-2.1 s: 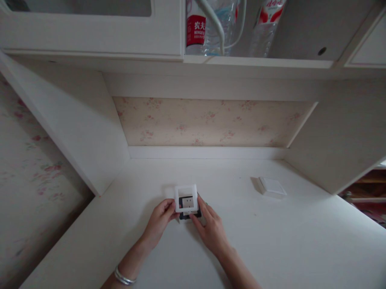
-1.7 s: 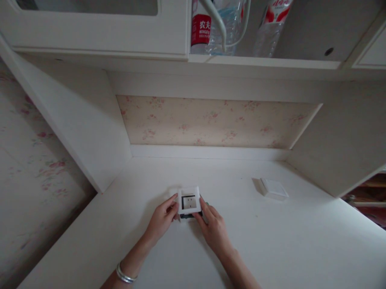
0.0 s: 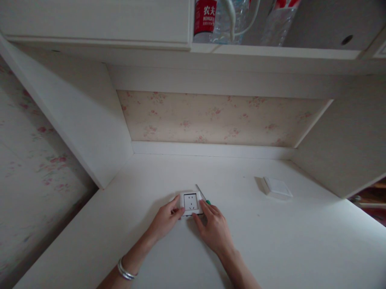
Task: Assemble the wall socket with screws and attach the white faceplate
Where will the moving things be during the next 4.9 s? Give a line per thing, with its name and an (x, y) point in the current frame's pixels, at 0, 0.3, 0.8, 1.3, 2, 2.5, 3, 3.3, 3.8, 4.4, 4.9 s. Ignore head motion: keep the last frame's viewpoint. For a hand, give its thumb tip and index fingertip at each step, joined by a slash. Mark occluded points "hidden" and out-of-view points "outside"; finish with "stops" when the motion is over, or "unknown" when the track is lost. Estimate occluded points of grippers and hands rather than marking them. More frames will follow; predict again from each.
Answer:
left hand: (184, 209)/(181, 195) (184, 209)/(182, 195) (183, 207)/(180, 193) (182, 221)/(180, 191) (182, 220)/(181, 191) (183, 220)/(181, 192) (182, 219)/(182, 192) (182, 219)/(182, 192) (184, 218)/(185, 194) (184, 219)/(184, 195) (183, 223)/(182, 194)
right hand: (197, 215)/(198, 201) (197, 215)/(198, 201) (196, 216)/(198, 201) (205, 216)/(199, 189) (202, 220)/(192, 190) (202, 219)/(193, 191) (201, 217)/(193, 194) (201, 217)/(193, 192) (201, 218)/(191, 195) (200, 219)/(191, 199) (200, 224)/(191, 194)

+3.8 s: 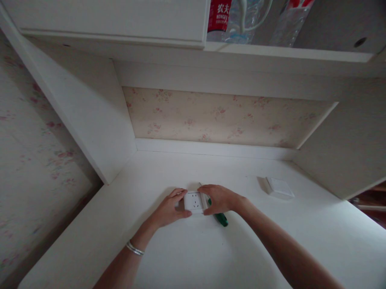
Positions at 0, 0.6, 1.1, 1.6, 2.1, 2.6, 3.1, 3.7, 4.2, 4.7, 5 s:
white square faceplate frame: (194, 202) (193, 203) (193, 204) (192, 206) (190, 207) (248, 195) (284, 211) (290, 213) (288, 208) (286, 205) (281, 207)
wall socket in white box: (195, 203) (194, 204) (194, 205) (192, 207) (189, 207) (246, 196) (280, 211) (287, 213) (287, 210) (282, 206) (279, 209)
left hand: (190, 214)/(190, 192) (190, 215)/(190, 192) (189, 220)/(187, 192) (188, 219)/(186, 192) (188, 221)/(185, 190) (189, 211)/(189, 194) (190, 211)/(190, 198) stops
right hand: (206, 215)/(197, 192) (206, 216)/(196, 196) (205, 220)/(196, 191) (196, 222)/(189, 195) (195, 225)/(186, 195) (252, 212)/(242, 182) (292, 227)/(276, 198) (297, 227)/(279, 197) (284, 218)/(284, 202) (280, 212)/(284, 201) (273, 211)/(279, 202)

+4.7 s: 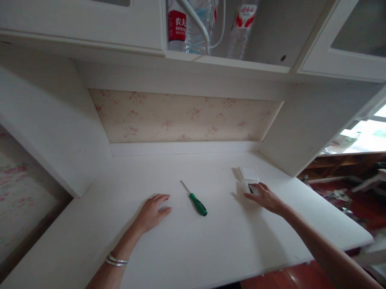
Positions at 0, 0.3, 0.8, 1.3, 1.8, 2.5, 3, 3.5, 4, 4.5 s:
white square faceplate frame: (252, 188) (248, 190) (223, 211) (222, 210) (225, 210) (225, 210) (224, 211) (223, 211) (224, 211) (225, 198)
wall socket in white box: (249, 189) (246, 192) (224, 213) stops
left hand: (169, 208)/(170, 197) (169, 208)/(171, 197) (203, 231)/(204, 204) (214, 226)/(217, 198) (220, 228)/(220, 198) (221, 226)/(221, 201) (221, 229)/(221, 202) (221, 231)/(219, 205) (222, 229)/(222, 203) (225, 204)/(225, 203)
right hand: (247, 194)/(250, 185) (242, 194)/(246, 186) (227, 230)/(223, 199) (230, 226)/(225, 198) (237, 229)/(230, 201) (236, 224)/(229, 198) (237, 226)/(228, 200) (238, 228)/(227, 202) (238, 227)/(226, 200) (225, 212)/(232, 193)

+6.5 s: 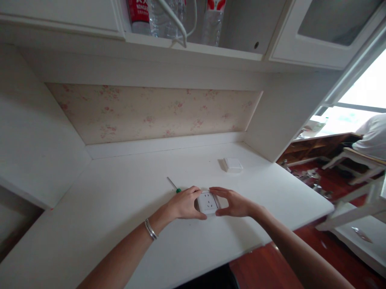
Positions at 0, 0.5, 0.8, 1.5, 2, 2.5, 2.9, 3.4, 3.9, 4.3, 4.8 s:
left hand: (207, 221)/(206, 193) (206, 220)/(205, 197) (206, 221)/(204, 197) (207, 217)/(203, 199) (207, 219)/(202, 198) (203, 217)/(201, 200) (203, 217)/(202, 202) (204, 219)/(204, 196) (207, 221)/(206, 194) (209, 223)/(206, 198) (208, 220)/(205, 199)
right hand: (218, 215)/(210, 190) (219, 216)/(209, 190) (219, 216)/(208, 189) (215, 214)/(208, 190) (216, 215)/(208, 193) (215, 213)/(207, 192) (214, 212)/(206, 192) (213, 208)/(208, 190) (218, 220)/(210, 191) stops

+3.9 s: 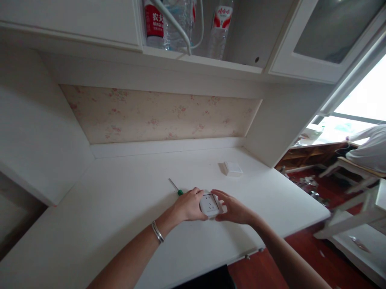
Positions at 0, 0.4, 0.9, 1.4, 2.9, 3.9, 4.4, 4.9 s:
right hand: (219, 220)/(212, 192) (217, 216)/(210, 195) (217, 218)/(210, 193) (216, 213)/(209, 193) (219, 204)/(212, 193) (219, 209)/(213, 193) (213, 204)/(210, 192) (213, 196)/(207, 192)

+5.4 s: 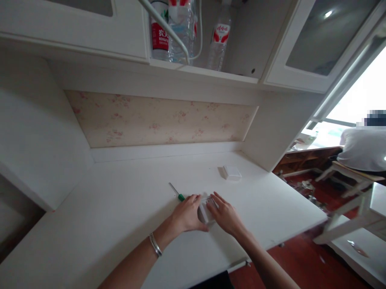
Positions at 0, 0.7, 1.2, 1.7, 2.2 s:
white square faceplate frame: (208, 209) (211, 202) (236, 185) stops
wall socket in white box: (207, 210) (209, 204) (235, 187) stops
left hand: (208, 234)/(204, 197) (165, 215)/(161, 198) (167, 216)/(165, 203) (166, 215)/(167, 206) (167, 207)/(167, 203)
right hand: (210, 205)/(210, 196) (208, 213)/(218, 192) (233, 190)/(245, 181) (232, 188)/(246, 178) (181, 203)/(178, 200)

